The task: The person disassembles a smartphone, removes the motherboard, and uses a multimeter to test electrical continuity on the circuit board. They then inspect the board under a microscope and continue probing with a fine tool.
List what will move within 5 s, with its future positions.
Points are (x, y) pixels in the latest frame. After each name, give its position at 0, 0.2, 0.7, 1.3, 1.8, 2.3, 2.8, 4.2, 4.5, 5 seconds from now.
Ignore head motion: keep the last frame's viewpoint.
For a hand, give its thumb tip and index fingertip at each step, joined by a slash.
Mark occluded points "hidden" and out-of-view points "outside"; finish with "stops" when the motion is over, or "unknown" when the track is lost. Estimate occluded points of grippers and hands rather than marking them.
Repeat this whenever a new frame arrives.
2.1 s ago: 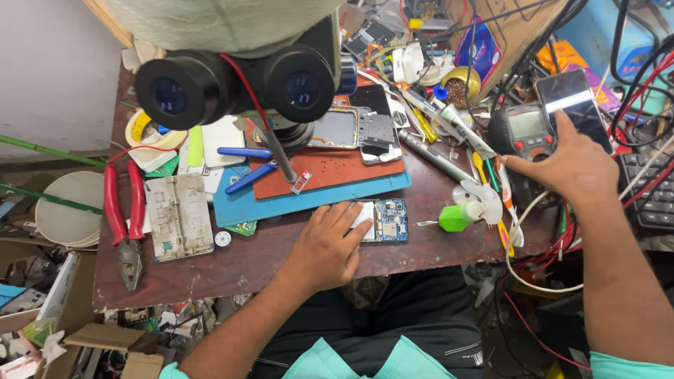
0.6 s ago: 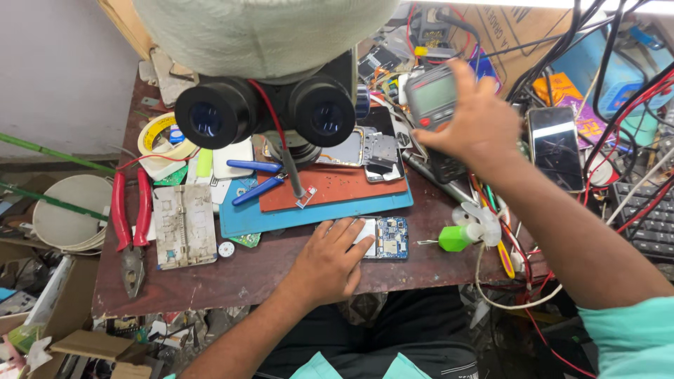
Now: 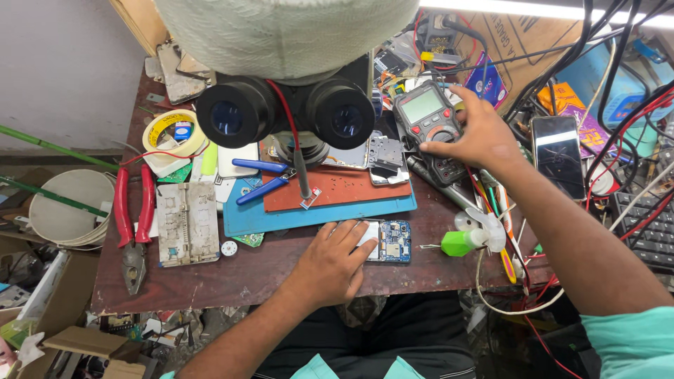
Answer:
black and red digital multimeter: (434, 132) (434, 130) (434, 131) (434, 131) (436, 128) (439, 132) (440, 133) (447, 139) stops
left hand: (358, 267)/(372, 240) (359, 267)/(373, 238) (358, 267)/(373, 239) (359, 265)/(374, 239) (359, 266)/(372, 240) (360, 267)/(373, 240) (359, 267)/(373, 239) (360, 266)/(366, 250) (380, 294)/(390, 283) (508, 319)/(500, 318)
right hand: (421, 150)/(450, 84) (438, 144)/(450, 118) (439, 144)/(444, 137) (432, 148)/(438, 129) (437, 167)/(426, 127) (441, 170)/(422, 142) (445, 168)/(425, 145) (535, 264)/(543, 263) (522, 269)/(525, 268) (513, 269)/(505, 267)

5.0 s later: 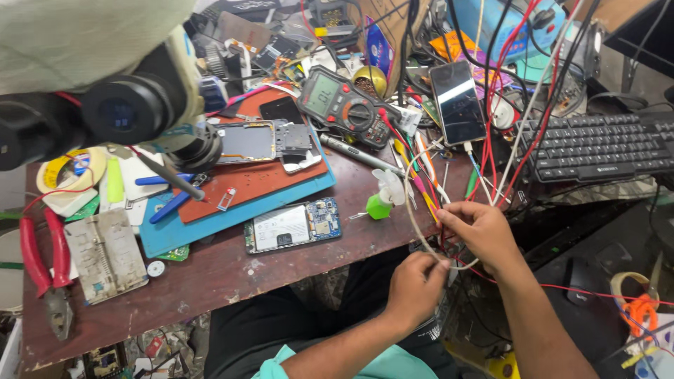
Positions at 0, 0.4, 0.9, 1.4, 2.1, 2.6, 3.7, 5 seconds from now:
multimeter probe with red lead: hidden hidden (459, 300) hidden hidden outside (248, 247) (398, 347)
white cable: (442, 260) (464, 263) (519, 185) (442, 264) stops
left hand: (445, 262)/(441, 263) (454, 263)/(454, 246) (469, 193)/(476, 177) (454, 75)/(428, 60) (343, 235)/(365, 245) (367, 142)/(422, 192) (265, 246)/(260, 238) (386, 335)/(402, 321)
right hand: (445, 215)/(440, 215) (453, 204)/(445, 203) (510, 194)/(522, 177) (496, 194)/(467, 207) (556, 148)/(492, 86) (325, 325)/(313, 317) (394, 200)/(403, 204) (393, 258)/(389, 249)

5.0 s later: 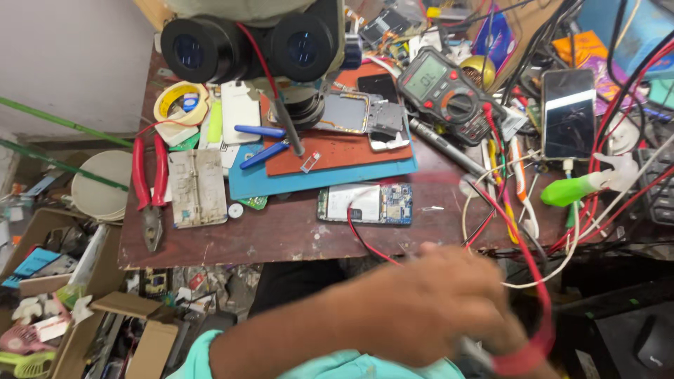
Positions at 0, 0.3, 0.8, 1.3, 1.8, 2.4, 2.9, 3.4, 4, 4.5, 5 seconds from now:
multimeter probe with red lead: (474, 352) (392, 284) (31, 322) (235, 249) (369, 201) (374, 185) stops
multimeter probe with black lead: hidden hidden hidden hidden (434, 229) (475, 237) (459, 238) stops
left hand: (460, 336)/(485, 328) (407, 292)/(438, 244) (64, 244)/(47, 228) (21, 211)/(18, 198) (392, 189)/(403, 176) (392, 198)/(393, 195) (396, 200)/(395, 196) stops
right hand: (459, 262)/(456, 253) (439, 324)/(440, 318) outside/(672, 290) outside (400, 220)/(418, 203) (441, 205)/(426, 196) (420, 220)/(425, 216) (417, 223)/(422, 217) stops

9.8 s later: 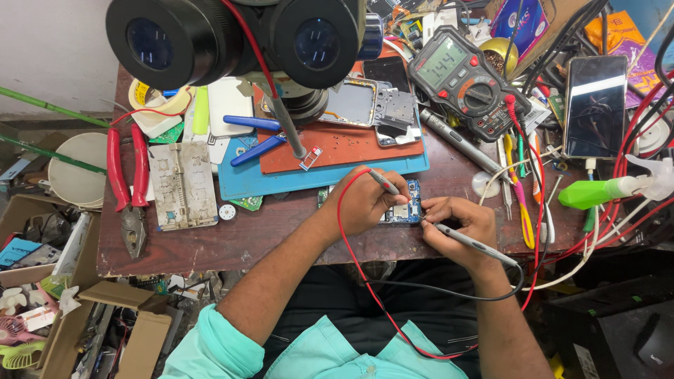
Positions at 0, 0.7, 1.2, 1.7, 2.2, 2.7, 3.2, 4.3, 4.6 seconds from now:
multimeter probe with red lead: (386, 183) (388, 183) (386, 183) (386, 183) (387, 184) (376, 216) (359, 243) (272, 216) (272, 216)
multimeter probe with black lead: (473, 242) (473, 242) (471, 241) (471, 240) (472, 241) (464, 243) (416, 226) (281, 231) (281, 231)
left hand: (407, 199)/(404, 194) (408, 199)/(405, 192) (405, 198)/(402, 194) (406, 199)/(403, 192) (405, 199)/(404, 194) (371, 214)/(388, 204) (346, 255)/(342, 239) (388, 232)/(381, 218) (387, 228)/(380, 212)
right hand: (425, 221)/(430, 217) (426, 223)/(431, 218) (424, 222)/(429, 218) (424, 222)/(429, 217) (424, 222)/(430, 217) (426, 216)/(433, 209) (400, 221)/(409, 214) (399, 237)/(414, 180) (395, 238)/(414, 180)

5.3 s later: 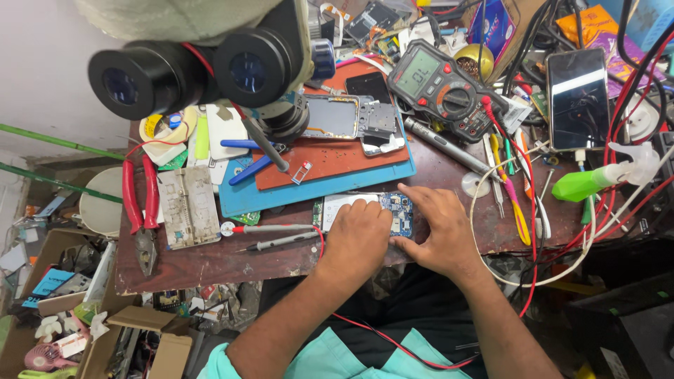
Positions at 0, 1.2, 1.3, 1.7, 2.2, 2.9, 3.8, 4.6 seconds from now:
left hand: (387, 238)/(382, 226) (385, 226)/(380, 220) (385, 225)/(381, 219) (375, 215)/(371, 216) (389, 228)/(388, 220) (391, 228)/(389, 216) (385, 230)/(386, 210) (387, 220)/(388, 208)

